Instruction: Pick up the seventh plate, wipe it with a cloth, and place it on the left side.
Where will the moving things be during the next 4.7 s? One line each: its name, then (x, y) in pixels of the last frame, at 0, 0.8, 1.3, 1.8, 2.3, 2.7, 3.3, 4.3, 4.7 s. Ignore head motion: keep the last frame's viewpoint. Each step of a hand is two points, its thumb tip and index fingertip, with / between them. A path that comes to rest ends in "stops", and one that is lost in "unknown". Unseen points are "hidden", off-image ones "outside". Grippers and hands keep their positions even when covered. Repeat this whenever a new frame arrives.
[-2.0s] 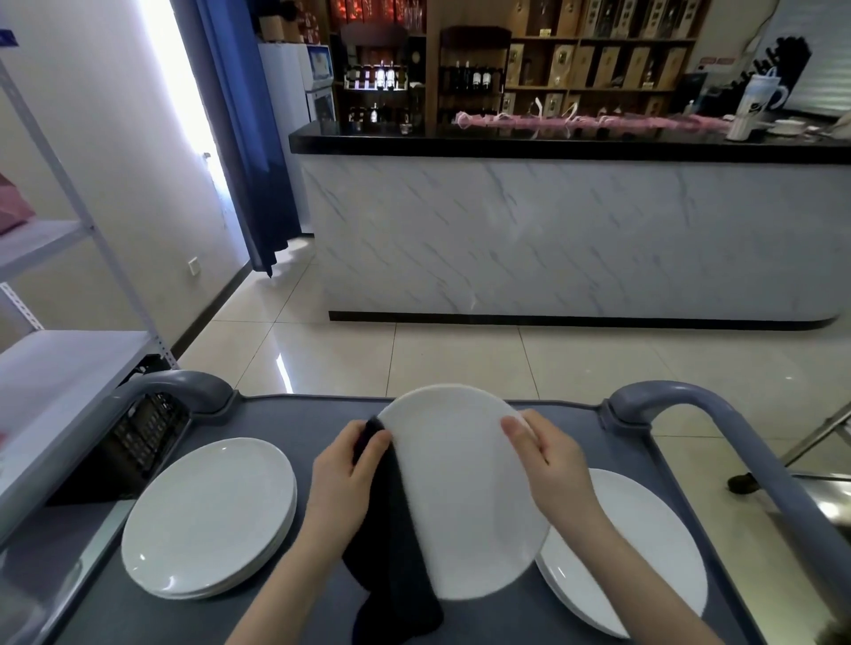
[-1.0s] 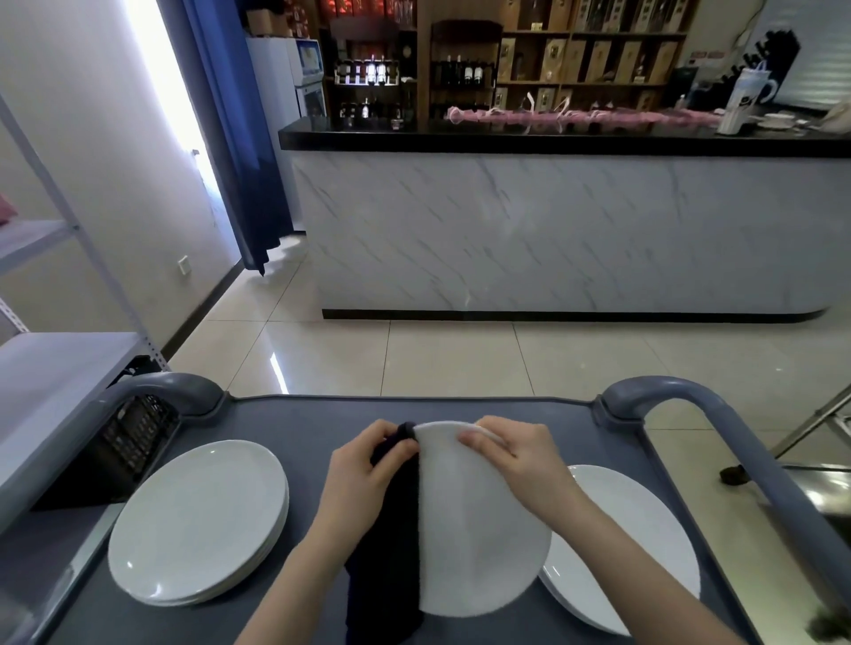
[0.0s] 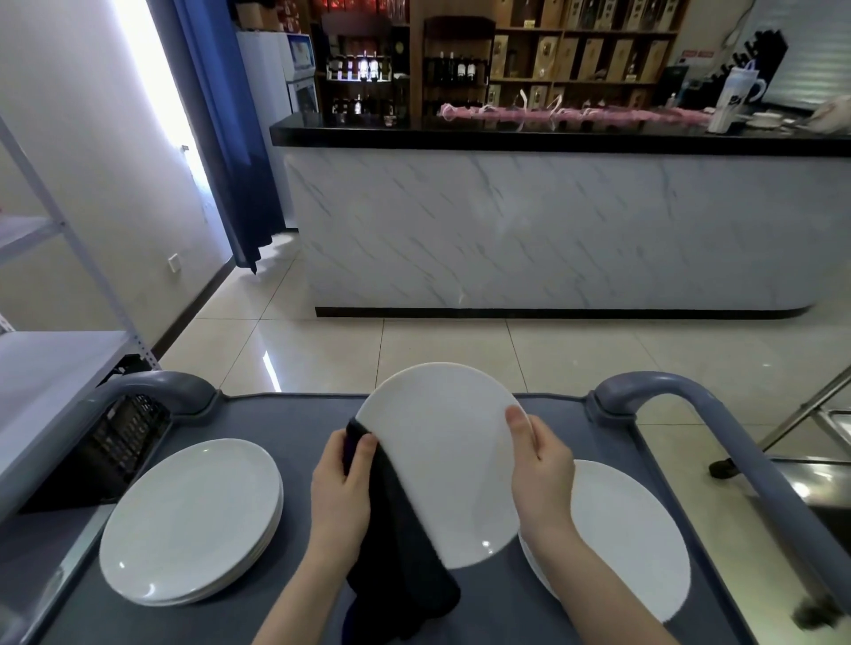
white round plate: (444, 464) (470, 433) (447, 446) (478, 451) (475, 484) (491, 440) (480, 477) (273, 493) (216, 514)
purple and black cloth: (395, 545) (416, 516) (444, 533) (400, 526) (425, 542) (395, 554) (412, 559) stops
left hand: (367, 435)/(376, 445) (439, 483)/(447, 442) (450, 463)/(445, 407) (465, 486)/(458, 434) (441, 431)/(443, 393) (476, 513)/(452, 454) (438, 463)/(456, 447) (188, 504)/(170, 474) (123, 521)/(113, 492)
right hand: (514, 406)/(522, 456) (438, 426)/(440, 424) (469, 430)/(437, 432) (517, 420)/(485, 428) (504, 443)/(468, 456) (519, 415)/(491, 430) (499, 450)/(502, 496) (321, 476)/(334, 439) (273, 504)/(252, 467)

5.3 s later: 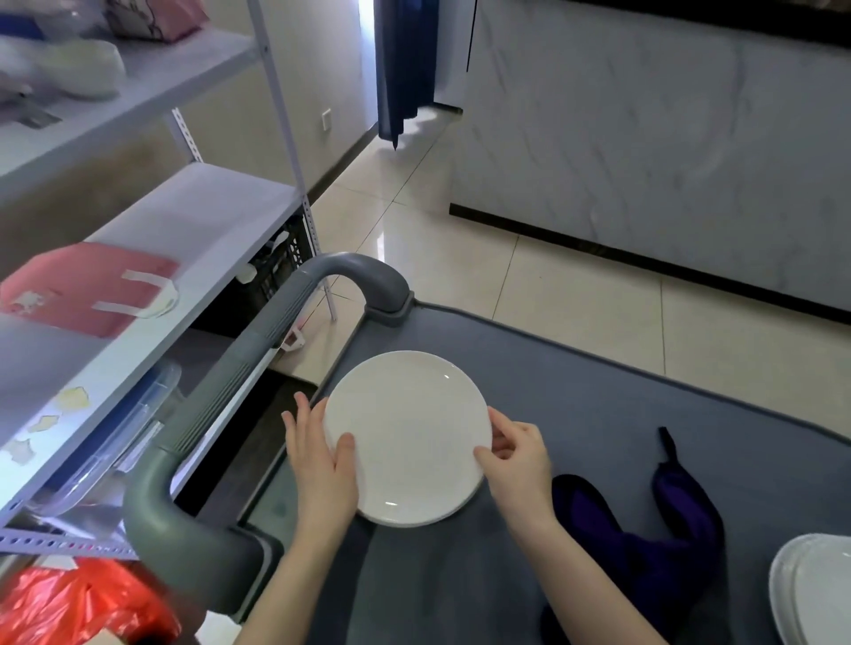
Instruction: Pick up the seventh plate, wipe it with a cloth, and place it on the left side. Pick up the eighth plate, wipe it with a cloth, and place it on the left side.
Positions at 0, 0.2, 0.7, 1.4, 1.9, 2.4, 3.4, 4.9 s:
white round plate: (407, 436) (406, 436) (372, 415) stops
white round plate: (826, 594) (826, 594) (826, 594) (794, 613) (775, 603) (741, 544) (681, 526) (742, 493)
purple and black cloth: (641, 561) (641, 561) (641, 561) (641, 561) (641, 561) (641, 561) (688, 623) (739, 563)
left hand: (342, 436)/(322, 394) (341, 435)/(318, 396) (533, 468)/(560, 462) outside/(826, 581) outside/(810, 598) (758, 571)/(777, 547) (671, 449)/(663, 468) (780, 581)/(816, 522)
right hand: (483, 451)/(478, 406) (483, 450)/(481, 406) (673, 501)/(664, 480) outside outside outside outside outside

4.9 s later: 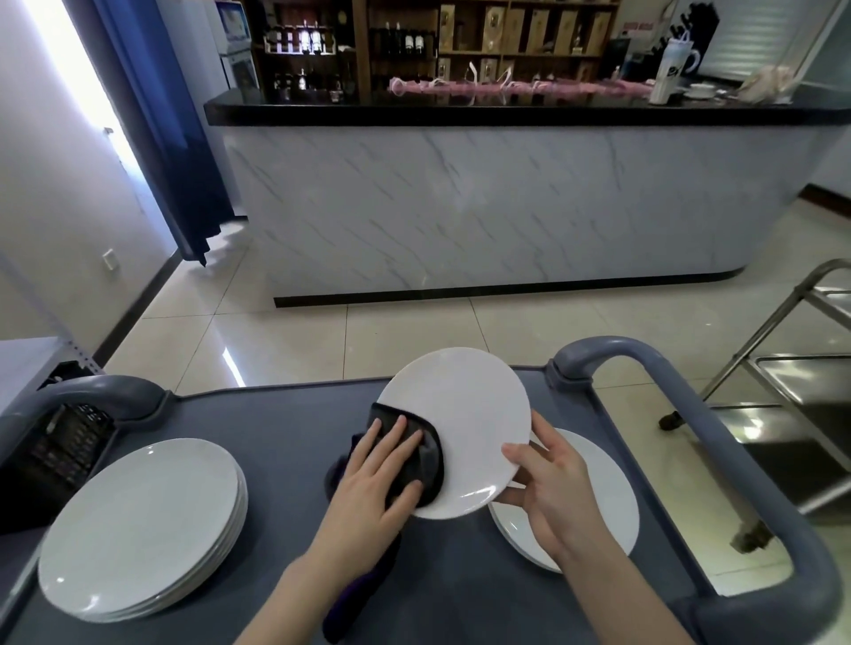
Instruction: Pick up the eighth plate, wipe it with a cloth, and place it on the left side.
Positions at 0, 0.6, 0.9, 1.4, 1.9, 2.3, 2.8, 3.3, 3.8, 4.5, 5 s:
white round plate: (452, 434) (415, 492) (433, 455) (416, 436) (437, 480) (463, 478) (466, 488) (457, 462) (450, 453) (435, 448) (444, 509)
purple and black cloth: (390, 479) (357, 439) (354, 497) (362, 481) (383, 501) (382, 514) (384, 546) (375, 562) (370, 562) (349, 571) (346, 573)
left hand: (416, 477)/(419, 426) (443, 416)/(453, 368) (391, 441)/(387, 392) (444, 475)/(458, 418) (413, 407)/(409, 369) (394, 409)/(391, 409) (411, 417)/(408, 415) (379, 407)/(370, 428) (376, 397)/(364, 430) (360, 395)/(350, 423) (419, 423)/(391, 426)
right hand: (500, 450)/(498, 408) (463, 482)/(448, 436) (487, 466)/(480, 418) (461, 445)/(455, 405) (483, 469)/(457, 415) (483, 417)/(464, 412) (468, 416)/(452, 418) (501, 402)/(482, 396) (507, 396)/(489, 390) (490, 379)/(484, 411) (453, 422)/(447, 434)

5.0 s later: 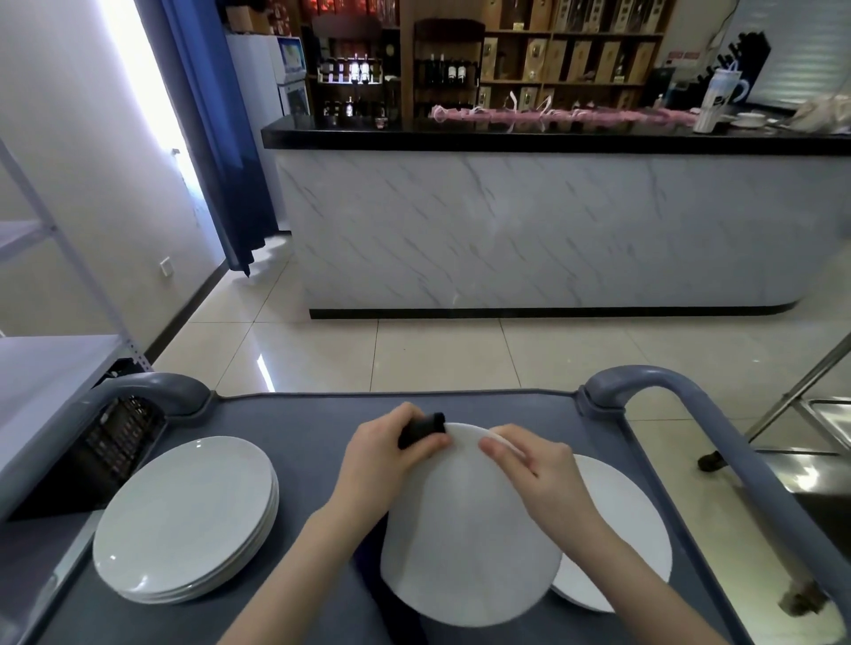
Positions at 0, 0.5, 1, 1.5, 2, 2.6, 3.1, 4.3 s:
white round plate: (469, 524) (461, 461) (455, 470) (455, 530) (458, 458) (450, 497) (455, 520) (440, 454)
purple and black cloth: (378, 572) (384, 572) (373, 571) (358, 571) (387, 571) (354, 577) (355, 576) (376, 574)
left hand: (449, 438)/(422, 438) (387, 410)/(377, 433) (385, 401)/(373, 429) (429, 433)/(409, 439) (386, 426)/(373, 459) (399, 412)/(387, 430) (423, 437)/(399, 442) (372, 434)/(360, 466)
right hand: (483, 439)/(475, 451) (518, 410)/(515, 402) (501, 398)/(505, 439) (473, 439)/(481, 469) (532, 412)/(531, 459) (480, 411)/(488, 446) (470, 428)/(477, 458) (510, 396)/(514, 444)

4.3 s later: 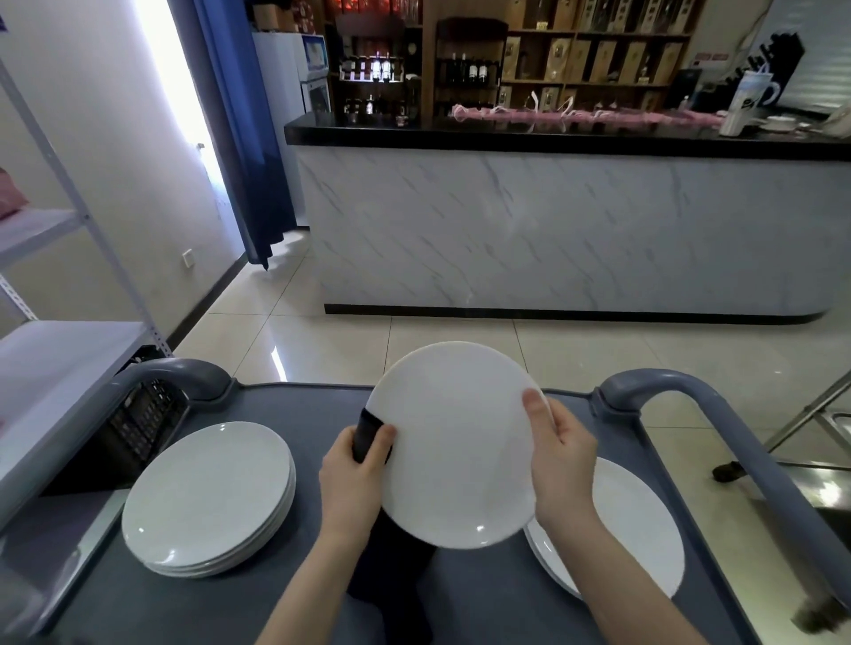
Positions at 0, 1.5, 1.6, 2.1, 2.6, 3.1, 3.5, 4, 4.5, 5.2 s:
white round plate: (456, 446) (459, 454) (455, 444) (467, 487) (473, 431) (487, 463) (477, 483) (454, 455) (479, 442) (486, 447)
purple and black cloth: (391, 559) (383, 560) (394, 560) (378, 562) (409, 558) (389, 526) (392, 536) (403, 559) (418, 505) (429, 473)
left hand: (390, 424)/(378, 454) (393, 415)/(378, 441) (388, 424)/(377, 455) (417, 415)/(392, 434) (401, 438)/(407, 452) (383, 421)/(376, 429) (435, 444)/(423, 426) (431, 439)/(422, 421) (489, 492)/(470, 438) (507, 459)/(518, 405)
right hand: (528, 391)/(530, 439) (518, 390)/(533, 440) (530, 397)/(528, 444) (473, 398)/(490, 424) (551, 403)/(535, 439) (533, 407)/(533, 432) (479, 446)/(485, 446) (467, 426)/(488, 409) (463, 420)/(463, 405) (536, 400)/(503, 396)

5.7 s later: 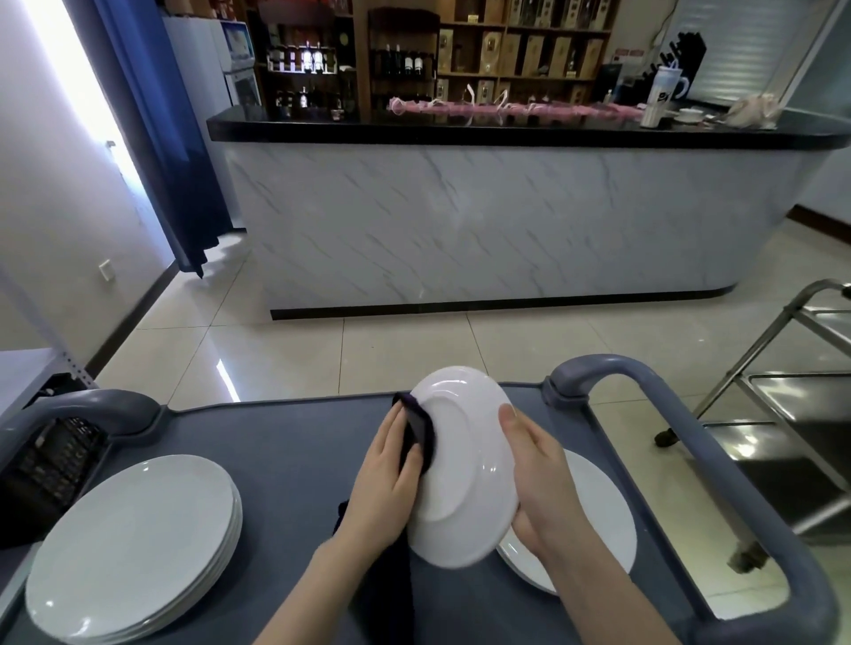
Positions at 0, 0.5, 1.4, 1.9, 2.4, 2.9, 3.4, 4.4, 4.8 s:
white round plate: (460, 467) (450, 447) (464, 439) (459, 495) (434, 463) (290, 470) (132, 531) (121, 534) (116, 533)
purple and black cloth: (392, 539) (394, 504) (390, 528) (398, 561) (386, 557) stops
left hand: (416, 443)/(412, 395) (468, 479)/(463, 423) (458, 508)/(443, 451) (426, 434)/(430, 390) (367, 476)/(384, 469) (244, 486)/(239, 453) (52, 579)/(36, 537) (54, 587)/(10, 565) (213, 516)/(221, 488)
right hand: (497, 407)/(468, 417) (498, 397)/(468, 401) (506, 390)/(488, 417) (463, 446)/(440, 455) (448, 430)/(429, 413) (275, 545)/(246, 496) (247, 509)/(229, 468) (204, 525)/(220, 469) (325, 470)/(316, 451)

